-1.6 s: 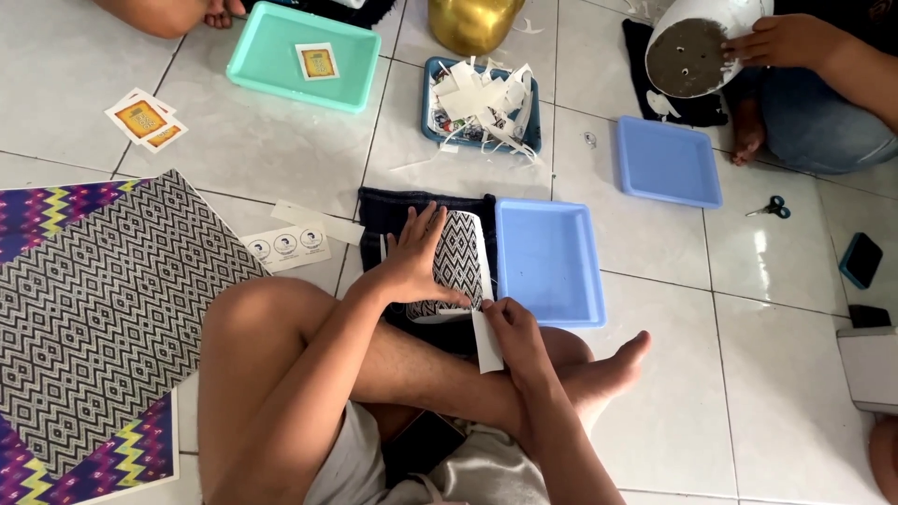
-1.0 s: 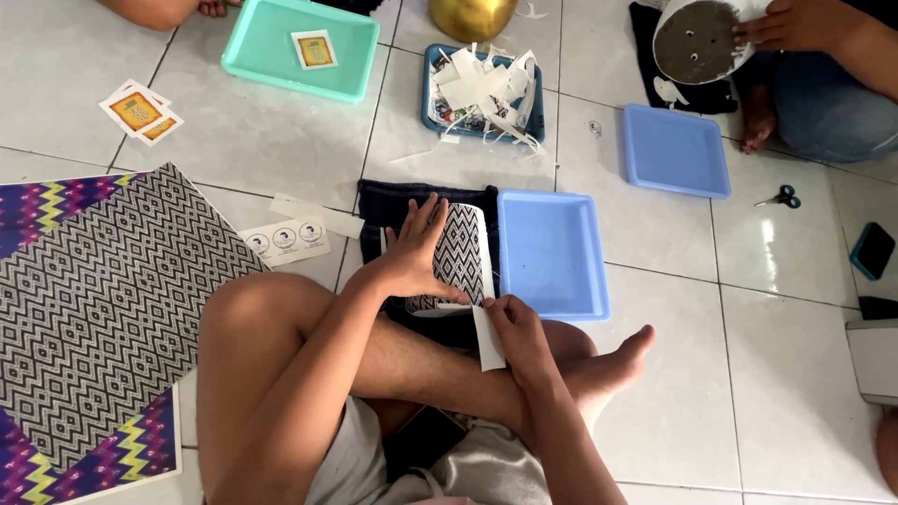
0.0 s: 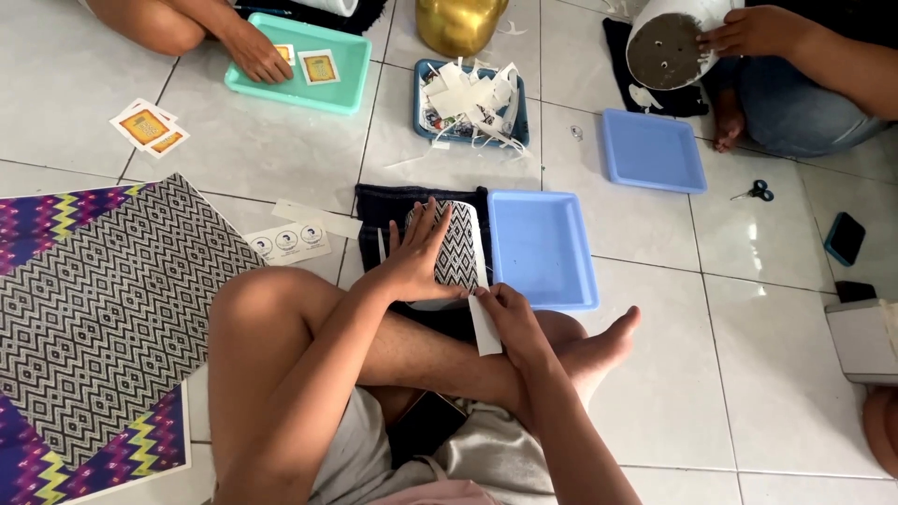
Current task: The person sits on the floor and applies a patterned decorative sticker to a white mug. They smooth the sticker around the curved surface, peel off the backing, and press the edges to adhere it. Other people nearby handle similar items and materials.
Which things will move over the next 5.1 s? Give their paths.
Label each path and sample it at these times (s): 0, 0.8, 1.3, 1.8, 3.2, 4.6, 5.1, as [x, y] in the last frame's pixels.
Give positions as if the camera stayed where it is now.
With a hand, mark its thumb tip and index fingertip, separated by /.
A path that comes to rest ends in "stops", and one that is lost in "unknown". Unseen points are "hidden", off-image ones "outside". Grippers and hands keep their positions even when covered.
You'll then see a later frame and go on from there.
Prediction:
white backing strip: [484, 325] [492, 323] [495, 325] [491, 323] [517, 304] [521, 284] [519, 285]
left hand: [472, 297]/[451, 207] [463, 303]/[467, 280] [457, 301]/[479, 256] [448, 299]/[470, 254] [457, 296]/[493, 272] [463, 294]/[481, 292] [464, 293]/[478, 281]
right hand: [477, 286]/[482, 307] [485, 296]/[490, 315] [485, 297]/[486, 313] [486, 294]/[487, 313] [526, 296]/[513, 307] [494, 277]/[495, 284] [487, 282]/[496, 282]

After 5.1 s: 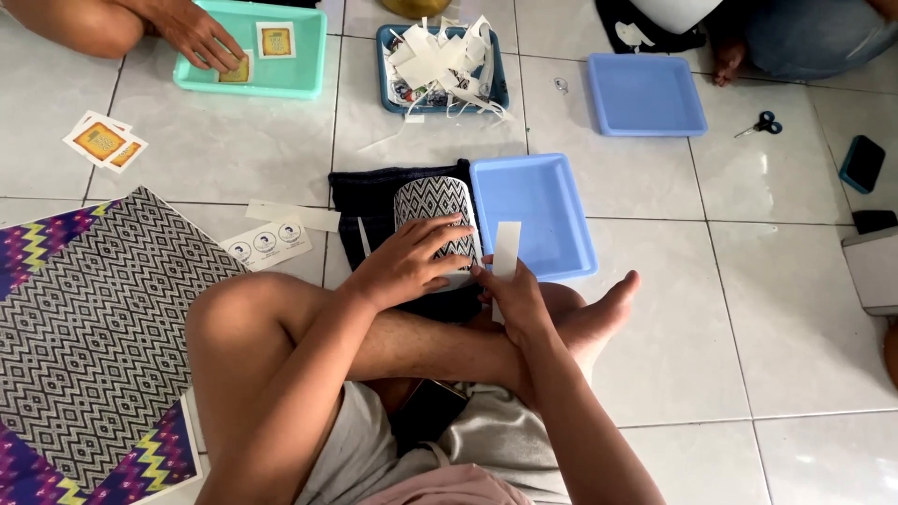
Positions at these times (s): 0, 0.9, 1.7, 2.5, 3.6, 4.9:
white mug with black zigzag sticker: [435, 229] [427, 237] [423, 229] [415, 229] [415, 228] [427, 227]
white backing strip: [505, 262] [483, 260] [486, 244] [479, 242] [478, 241] [488, 258]
left hand: [447, 278]/[459, 265] [436, 238]/[430, 191] [436, 234]/[415, 169] [415, 190]/[420, 181] [413, 183]/[417, 190] [361, 175]/[375, 174]
right hand: [470, 263]/[482, 261] [455, 272]/[484, 260] [457, 249]/[471, 252] [444, 251]/[465, 240] [443, 252]/[463, 242] [477, 258]/[470, 253]

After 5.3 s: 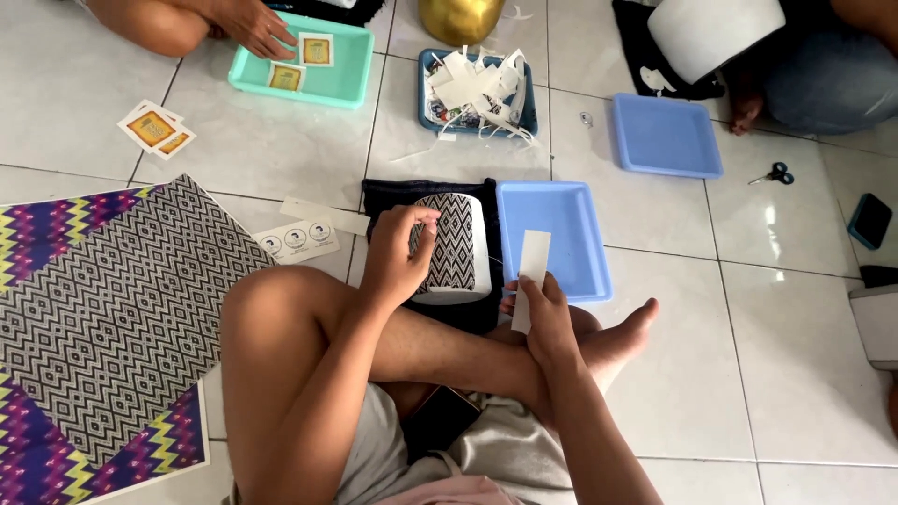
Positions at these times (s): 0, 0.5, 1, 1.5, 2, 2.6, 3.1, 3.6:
white mug with black zigzag sticker: [450, 247] [450, 247] [450, 247] [450, 247] [450, 247] [480, 218] [495, 206] [494, 227]
white backing strip: [530, 278] [534, 262] [539, 238] [550, 228] [544, 218] [497, 209] [515, 206] [532, 203]
slim metal craft knife: hidden hidden [412, 215] [425, 232] [421, 200] [567, 243] [602, 214] [510, 159]
left hand: [428, 228]/[438, 218] [382, 192]/[397, 187] [395, 169]/[412, 169] [424, 245]/[415, 228] [415, 217]/[409, 214] [472, 194]/[481, 162] [567, 222]/[568, 191] [475, 173]/[472, 169]
right hand: [526, 278]/[520, 277] [544, 255]/[532, 254] [540, 244]/[545, 246] [557, 225]/[555, 226] [554, 223]/[560, 218] [536, 202]/[501, 213] [568, 205]/[551, 219] [533, 215]/[524, 211]

